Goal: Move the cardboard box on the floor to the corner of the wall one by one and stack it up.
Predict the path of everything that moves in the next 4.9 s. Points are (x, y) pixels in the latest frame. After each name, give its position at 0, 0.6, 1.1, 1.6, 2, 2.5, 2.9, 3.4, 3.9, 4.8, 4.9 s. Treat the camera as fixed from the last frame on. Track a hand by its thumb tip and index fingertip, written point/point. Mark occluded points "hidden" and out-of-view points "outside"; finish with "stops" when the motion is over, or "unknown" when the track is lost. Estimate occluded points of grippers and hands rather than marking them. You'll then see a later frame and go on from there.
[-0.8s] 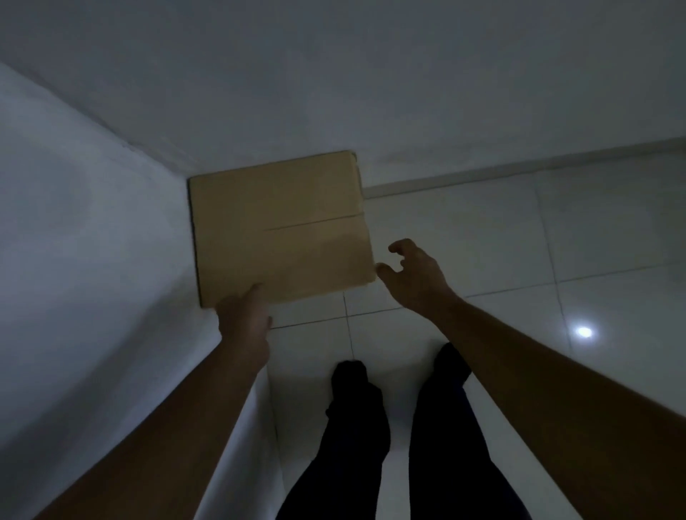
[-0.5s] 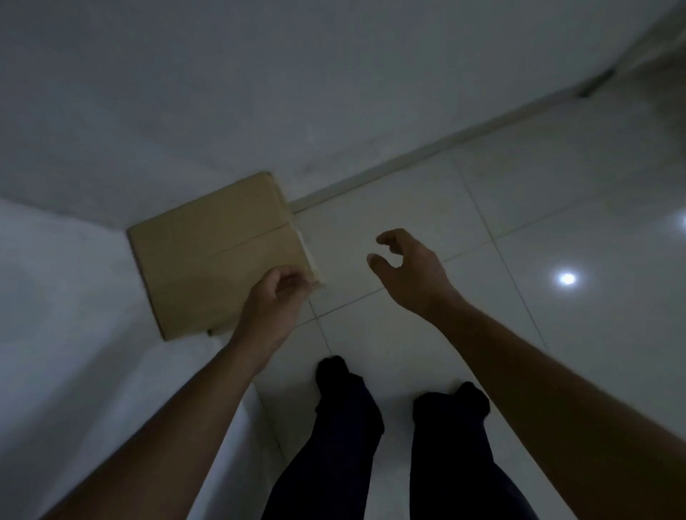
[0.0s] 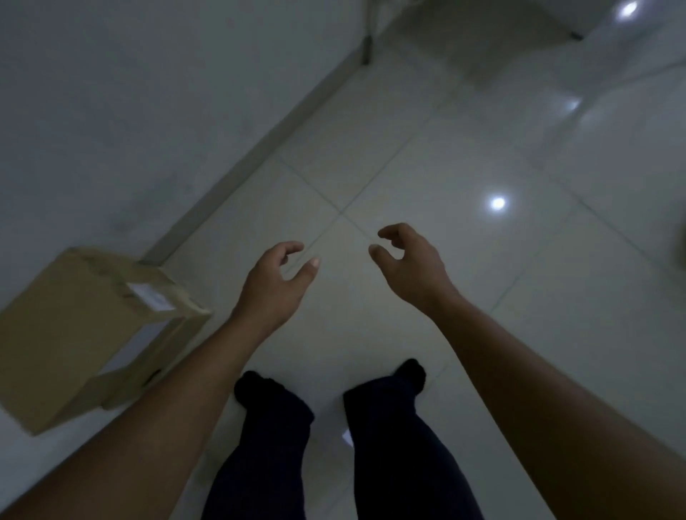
left hand: (317, 257)/(306, 246) outside outside outside outside outside outside outside outside outside outside
right hand: (373, 242)/(380, 228) outside outside outside outside outside outside outside outside outside outside

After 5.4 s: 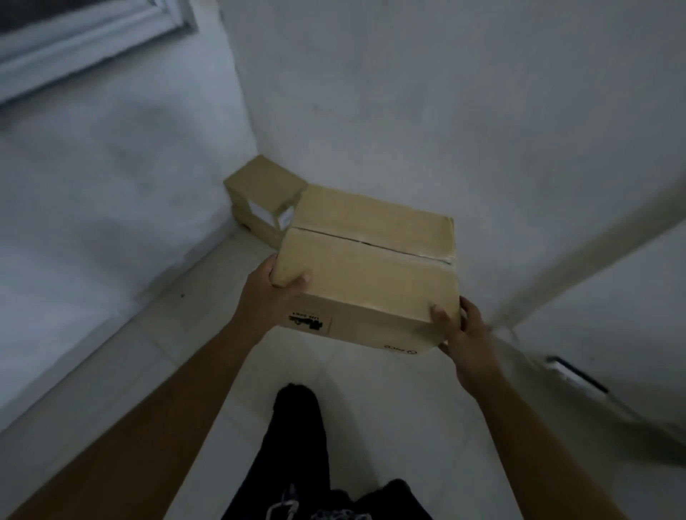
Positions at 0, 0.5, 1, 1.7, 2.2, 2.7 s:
taped brown cardboard box: (368, 268) (300, 176) (276, 148) (260, 153) (263, 152) (258, 148)
left hand: (313, 273)/(299, 257) (246, 160)/(243, 164) (236, 132)/(232, 132) (231, 149)/(232, 148) (225, 156)/(225, 161) (229, 163)/(234, 162)
right hand: (437, 304)/(449, 293) (352, 198)/(367, 199) (316, 165)/(324, 168) (278, 170)/(291, 177) (271, 186)/(280, 189) (261, 177)/(279, 190)

